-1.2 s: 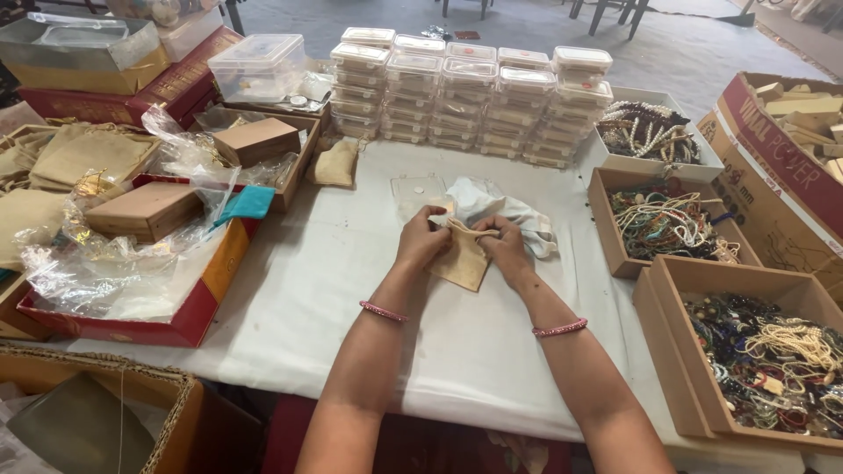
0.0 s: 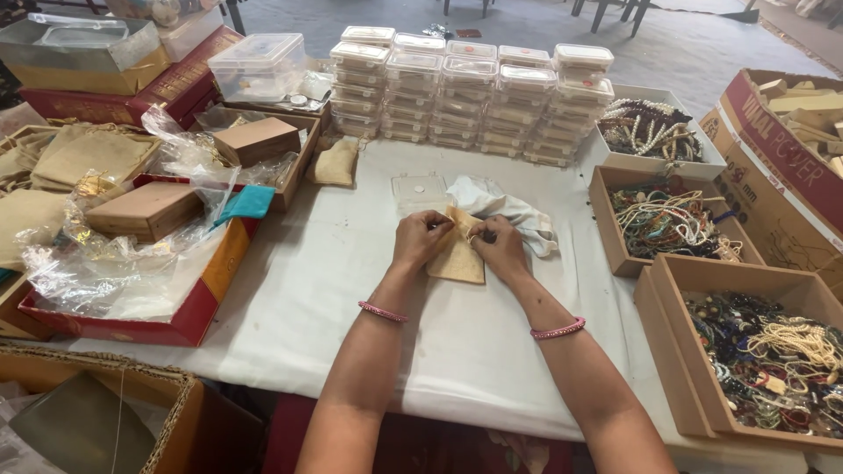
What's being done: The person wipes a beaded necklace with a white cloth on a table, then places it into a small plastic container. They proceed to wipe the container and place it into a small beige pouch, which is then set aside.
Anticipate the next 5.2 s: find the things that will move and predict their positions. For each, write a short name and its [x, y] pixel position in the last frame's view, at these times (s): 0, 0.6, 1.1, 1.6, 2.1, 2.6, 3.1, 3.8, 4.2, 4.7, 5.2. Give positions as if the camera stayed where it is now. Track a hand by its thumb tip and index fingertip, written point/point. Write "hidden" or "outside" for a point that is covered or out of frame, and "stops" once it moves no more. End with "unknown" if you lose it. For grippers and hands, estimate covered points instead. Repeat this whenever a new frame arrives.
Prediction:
small beige cloth pouch: [460, 250] [457, 251] [456, 252] [451, 252] [459, 254] [450, 258] [448, 254] [454, 234] [468, 225] [467, 246] [463, 257]
white wiping cloth: [507, 212] [507, 212] [507, 212] [507, 212] [523, 203] [547, 208] stops
small clear plastic container with hinged lid: [420, 195] [420, 195] [420, 195] [420, 195] [420, 195] [420, 195] [420, 195] [434, 205] [462, 241] stops
left hand: [451, 227]/[447, 223] [446, 227]/[441, 215] [442, 239]/[444, 230] [431, 253]/[436, 246] [436, 253]/[437, 252] [434, 252]/[436, 252] [432, 271]/[440, 253] [421, 228]/[424, 210] [449, 251]/[442, 232] [457, 224]/[448, 226] [453, 237]/[446, 236]
right hand: [471, 239]/[473, 235] [473, 241]/[478, 218] [479, 245]/[473, 240] [473, 257]/[473, 251] [510, 211]/[524, 198] [444, 279]/[448, 254] [457, 265]/[456, 258] [482, 237]/[468, 224] [488, 226]/[482, 216] [481, 227]/[487, 216] [477, 242]/[482, 240]

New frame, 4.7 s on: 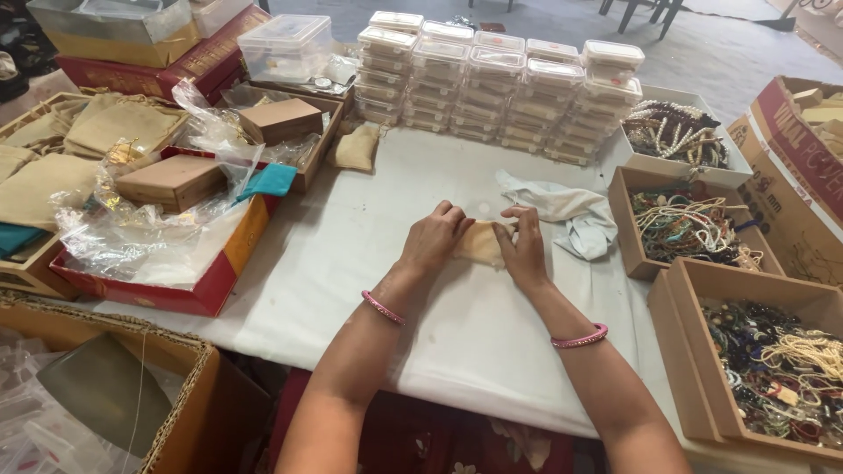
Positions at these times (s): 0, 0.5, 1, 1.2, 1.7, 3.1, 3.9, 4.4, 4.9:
small beige cloth pouch: [481, 244] [476, 254] [475, 254] [476, 254] [477, 253] [473, 251] [465, 256] [465, 255] [469, 245]
small clear plastic container with hinged lid: [482, 237] [479, 242] [478, 244] [478, 237] [477, 241] [472, 251] [465, 256] [465, 254] [471, 245]
left hand: [472, 221]/[462, 222] [466, 234]/[460, 232] [466, 237]/[455, 232] [464, 240]/[451, 215] [463, 239]/[443, 179] [455, 298]/[464, 211] [448, 277]/[467, 233] [451, 278]/[465, 243] [441, 226]/[441, 205]
right hand: [496, 225]/[502, 214] [491, 240]/[496, 238] [486, 243]/[493, 242] [490, 242]/[508, 217] [491, 240]/[504, 218] [483, 269]/[484, 220] [466, 287]/[467, 229] [473, 277]/[470, 225] [484, 258]/[481, 237]

